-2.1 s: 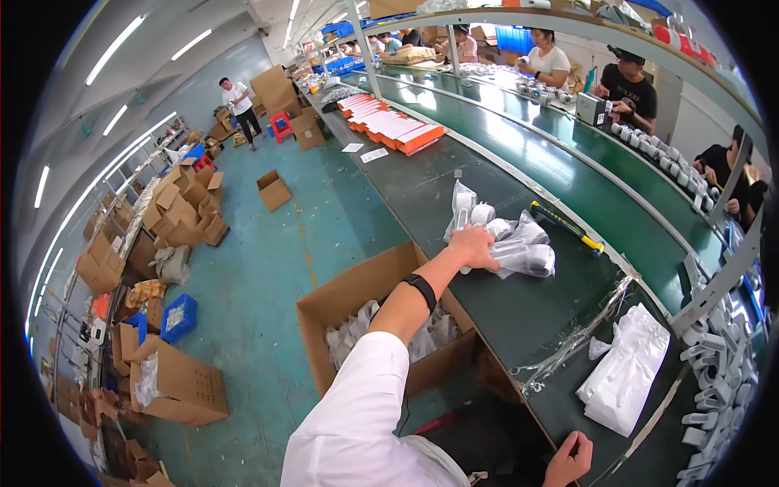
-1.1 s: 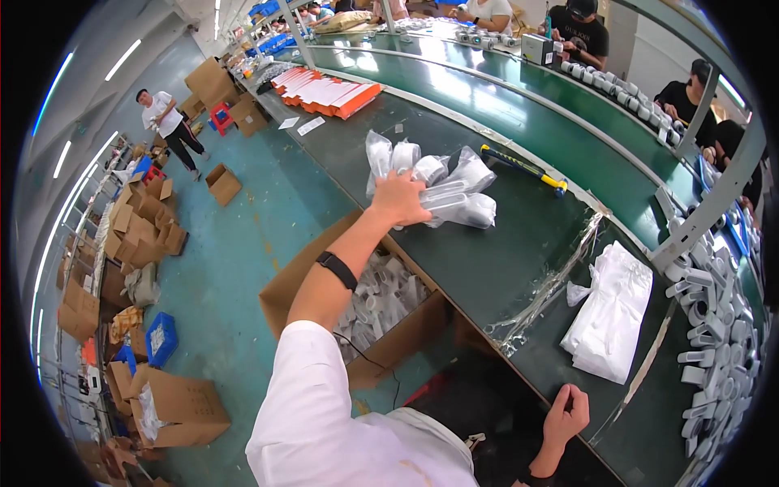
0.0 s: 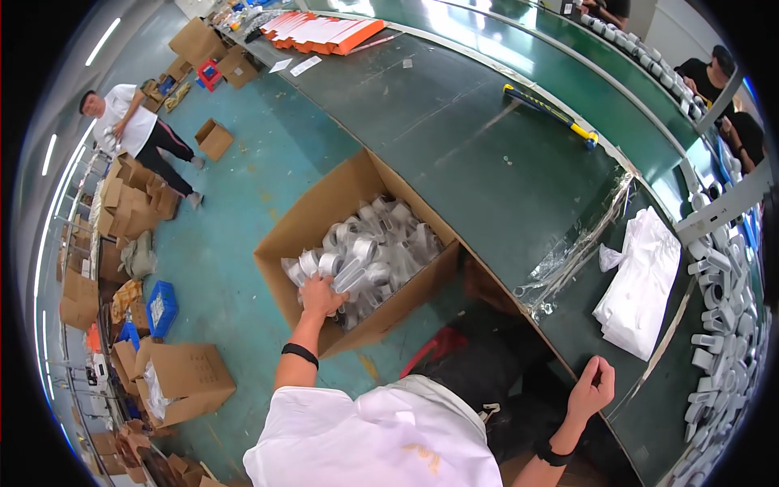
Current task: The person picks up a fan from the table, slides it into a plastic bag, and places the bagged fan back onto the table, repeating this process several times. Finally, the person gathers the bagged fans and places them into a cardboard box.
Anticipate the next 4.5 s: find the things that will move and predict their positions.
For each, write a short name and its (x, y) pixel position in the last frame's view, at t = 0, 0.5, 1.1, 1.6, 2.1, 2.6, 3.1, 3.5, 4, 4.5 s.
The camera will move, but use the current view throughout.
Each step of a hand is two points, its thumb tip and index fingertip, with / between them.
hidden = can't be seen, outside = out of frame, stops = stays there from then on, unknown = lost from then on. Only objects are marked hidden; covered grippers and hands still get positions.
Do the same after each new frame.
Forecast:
bunch of bagged fans: (336, 268) (359, 221) (381, 234) stops
white handheld fan: hidden hidden hidden hidden hidden hidden (594, 247) (594, 247) (592, 264) (595, 262)
left hand: (344, 296)/(330, 282) (379, 249)/(368, 234) (408, 219)/(403, 212) (550, 248)/(551, 239) (540, 233)/(539, 228) (545, 247)/(545, 241) (556, 274)/(554, 272) (562, 279)/(558, 276) (549, 256)/(562, 240) (548, 249)/(563, 234)
right hand: (596, 358)/(594, 359) (595, 360)/(595, 363) (588, 361)/(591, 362) (593, 425)/(597, 423) outside outside (660, 421)/(678, 404) (670, 420)/(683, 400) (651, 435)/(662, 429) (645, 405)/(647, 399)

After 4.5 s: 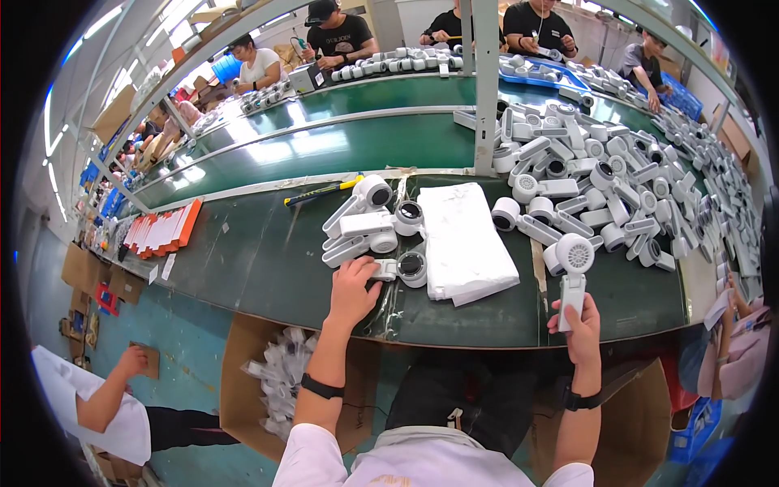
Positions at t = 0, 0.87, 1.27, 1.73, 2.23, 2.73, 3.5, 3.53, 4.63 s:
white handheld fan: (573, 275) (562, 274) (563, 274) (563, 275) (562, 276) (563, 277) (494, 316) (494, 313) (492, 300)
left hand: (378, 285)/(377, 267) (416, 265)/(405, 256) (399, 248)/(395, 248) (439, 270)/(431, 266) (471, 284)/(462, 276) (473, 288)/(468, 282) (467, 269)/(470, 264) (467, 270)/(470, 264) (458, 274)/(466, 266)
right hand: (568, 303)/(568, 297) (559, 301)/(561, 297) (560, 301)/(561, 298) (558, 303)/(560, 298) (555, 304)/(557, 297) (554, 304)/(557, 299) (506, 333)/(513, 294) (505, 330)/(514, 285) (506, 314)/(501, 274)

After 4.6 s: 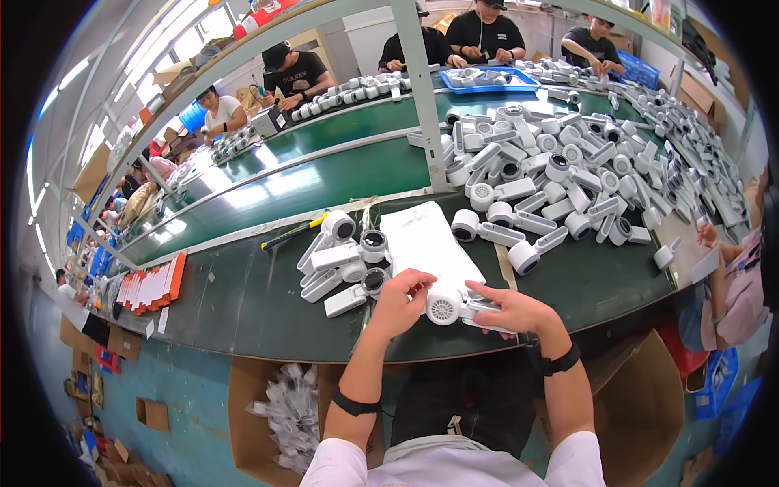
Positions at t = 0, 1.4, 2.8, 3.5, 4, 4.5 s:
white handheld fan: (460, 309) (457, 301) (460, 301) (480, 257) (424, 277) (290, 295)
clear plastic bag: (441, 292) (433, 300) (440, 301) (481, 265) (425, 281) (292, 298)
left hand: (426, 290)/(433, 281) (420, 285)/(426, 277) (429, 282)/(433, 278) (470, 337)/(470, 321) (434, 306)/(434, 284) (308, 315)/(300, 311)
right hand: (479, 320)/(469, 283) (476, 315)/(461, 285) (473, 312)/(461, 286) (474, 276)/(480, 258) (443, 297)/(449, 275) (431, 335)/(435, 332)

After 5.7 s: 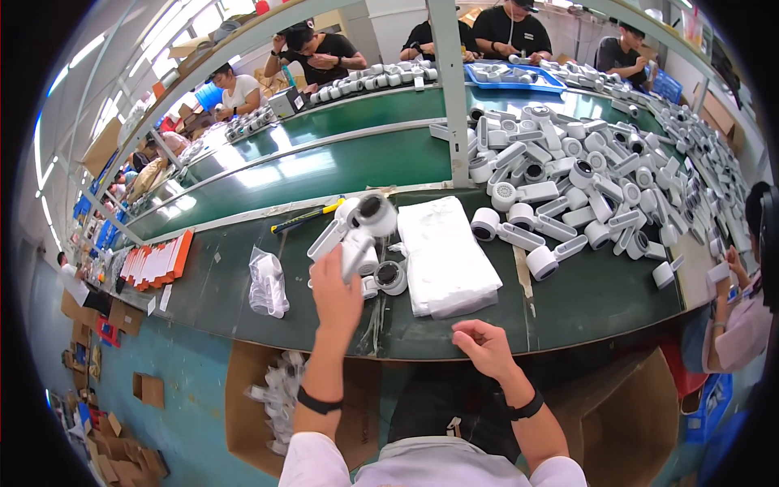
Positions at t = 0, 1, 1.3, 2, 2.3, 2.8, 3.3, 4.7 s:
white handheld fan: (365, 234) (528, 311) (499, 282) (516, 277) (482, 325) (463, 317) (467, 295) (468, 275)
clear plastic bag: hidden (461, 291) (461, 292) (459, 287) (461, 286) (454, 289) (453, 291) (467, 267)
left hand: (356, 277)/(345, 251) (454, 296)/(452, 291) (449, 285)/(448, 279) (442, 273)/(443, 267) (450, 273)/(451, 264) (445, 275)/(447, 261) (437, 282)/(442, 266) (453, 295)/(453, 271)
right hand: (456, 334)/(454, 330) (507, 326)/(509, 311) (469, 301)/(481, 294) (496, 296)/(505, 290) (487, 341)/(492, 302) (474, 336)/(479, 271) (474, 317)/(474, 278) (466, 291)/(488, 253)

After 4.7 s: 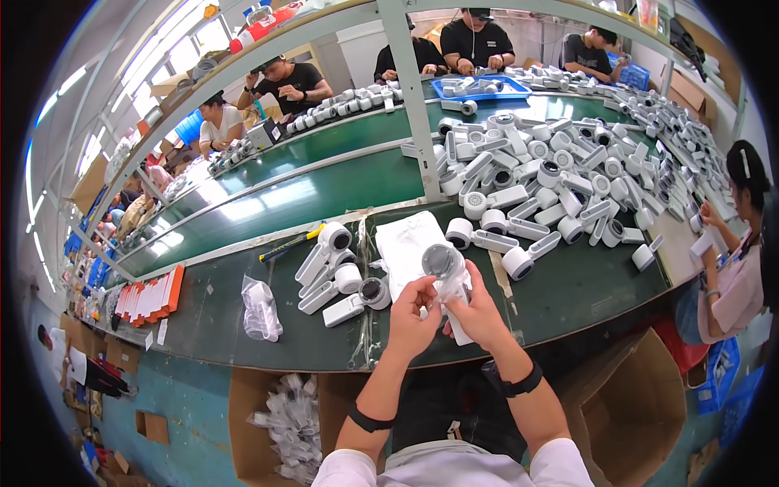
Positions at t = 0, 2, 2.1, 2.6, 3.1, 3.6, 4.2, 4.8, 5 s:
white handheld fan: (448, 282) (234, 316) (217, 326) (251, 317) (245, 313) stops
white handheld fan: (359, 302) (359, 302) (359, 302) (359, 302) (359, 302) (358, 302) (416, 294) (519, 292) (509, 297)
clear plastic bag: (446, 275) (232, 316) (215, 327) (249, 316) stops
left hand: (435, 303)/(433, 280) (257, 340)/(246, 339) (232, 348)/(219, 349) (259, 329)/(241, 329) (327, 300)/(313, 288) (354, 322)/(344, 298) (435, 323)/(416, 306) (447, 329)/(436, 306) (446, 333)/(428, 309)
right hand: (447, 297)/(466, 261) (472, 326)/(467, 320) (471, 325)/(467, 318) (480, 323)/(478, 316) (478, 328)/(474, 323) (473, 330)/(470, 324) (423, 349)/(434, 308) (509, 337)/(509, 300) (500, 337)/(502, 306)

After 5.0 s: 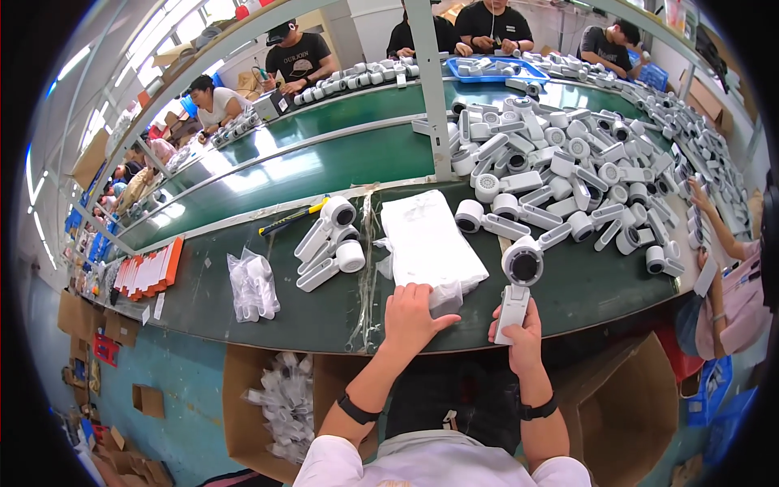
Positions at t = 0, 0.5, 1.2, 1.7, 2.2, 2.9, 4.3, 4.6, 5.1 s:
white handheld fan: (519, 287) (503, 287) (504, 269) (504, 274) (515, 285) (463, 321) (465, 279) (467, 278) (440, 277)
clear plastic bag: (443, 292) (452, 284) (453, 292) (450, 293) (454, 296) (448, 292) (463, 276) (465, 281) (444, 278)
left hand: (450, 319)/(433, 293) (444, 291)/(444, 283) (450, 295)/(451, 292) (438, 279)/(442, 280) (439, 272)/(445, 277) (450, 293)/(455, 292) (468, 321)/(471, 312) (443, 307)/(436, 289) (440, 308)/(447, 297)
right hand: (506, 329)/(510, 296) (479, 320)/(492, 299) (466, 294)/(485, 280) (471, 301)/(491, 284) (493, 314)/(506, 305) (476, 338)/(466, 303) (472, 294)/(490, 270) (473, 288)/(474, 275) (481, 288)/(481, 278)

